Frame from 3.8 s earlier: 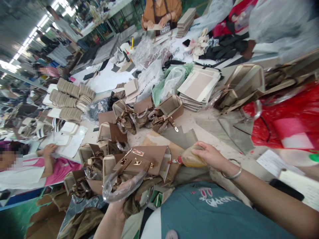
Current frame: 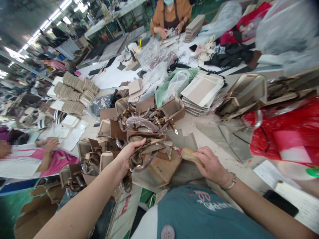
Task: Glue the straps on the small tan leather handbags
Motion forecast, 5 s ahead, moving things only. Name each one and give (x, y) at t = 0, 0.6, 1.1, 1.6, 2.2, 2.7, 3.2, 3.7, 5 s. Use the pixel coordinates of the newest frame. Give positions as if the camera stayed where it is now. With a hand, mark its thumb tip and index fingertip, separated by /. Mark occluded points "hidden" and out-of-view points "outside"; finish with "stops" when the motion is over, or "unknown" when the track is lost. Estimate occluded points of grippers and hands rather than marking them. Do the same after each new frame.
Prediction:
tan leather handbag: hidden (148, 143) (149, 141) (150, 139) (151, 139) (152, 139) stops
yellow glue bottle with red nozzle: (189, 155) (190, 156) (190, 151) (192, 146) (193, 146) (195, 145) (195, 141) (196, 139) (194, 141)
right hand: (196, 163)/(192, 157) (197, 163)/(193, 157) (197, 158)/(191, 153) (201, 157)/(194, 154) (202, 156)/(196, 153) (202, 152)/(199, 148) (203, 148)/(203, 141) (204, 146)/(204, 138) (200, 147)/(198, 141)

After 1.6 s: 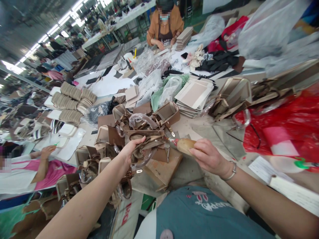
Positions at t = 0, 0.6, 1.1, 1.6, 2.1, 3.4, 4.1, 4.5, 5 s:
yellow glue bottle with red nozzle: (186, 145) (187, 146) (188, 145) (188, 141) (189, 138) (188, 141) (186, 147) (185, 143) (186, 151)
right hand: (195, 156)/(188, 153) (196, 154)/(189, 152) (196, 151)/(192, 147) (196, 147)/(195, 140) (197, 145)/(196, 138) (194, 147)/(191, 141) (193, 150)/(189, 145) (191, 145)/(188, 140) (190, 149)/(188, 146)

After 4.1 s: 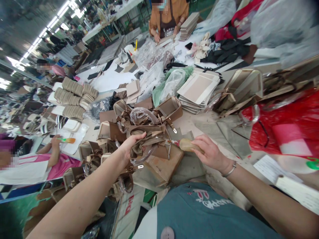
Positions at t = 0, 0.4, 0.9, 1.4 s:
yellow glue bottle with red nozzle: (187, 145) (186, 140) (187, 149) (189, 151)

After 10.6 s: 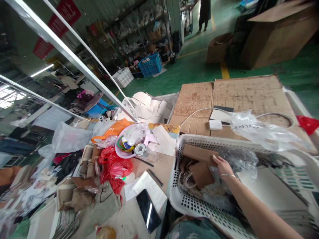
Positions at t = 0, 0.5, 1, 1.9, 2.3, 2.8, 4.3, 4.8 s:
tan leather handbag: (199, 158) (227, 185) hidden hidden hidden hidden hidden outside
right hand: (213, 156)/(212, 157) (258, 199)/(242, 188) outside unknown

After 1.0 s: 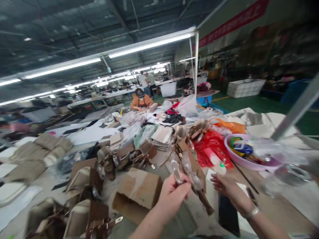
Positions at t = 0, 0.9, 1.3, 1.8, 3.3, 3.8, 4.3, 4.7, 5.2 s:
tan leather handbag: (189, 167) (134, 181) (136, 179) (140, 178) (130, 177) (142, 185) (139, 184) (142, 185) (140, 192)
left hand: (191, 185)/(192, 185) (141, 208)/(147, 207) (141, 204)/(146, 205) unknown
right hand: (212, 170)/(207, 171) (146, 174)/(148, 173) (147, 174)/(148, 174) (150, 170)/(152, 173) unknown

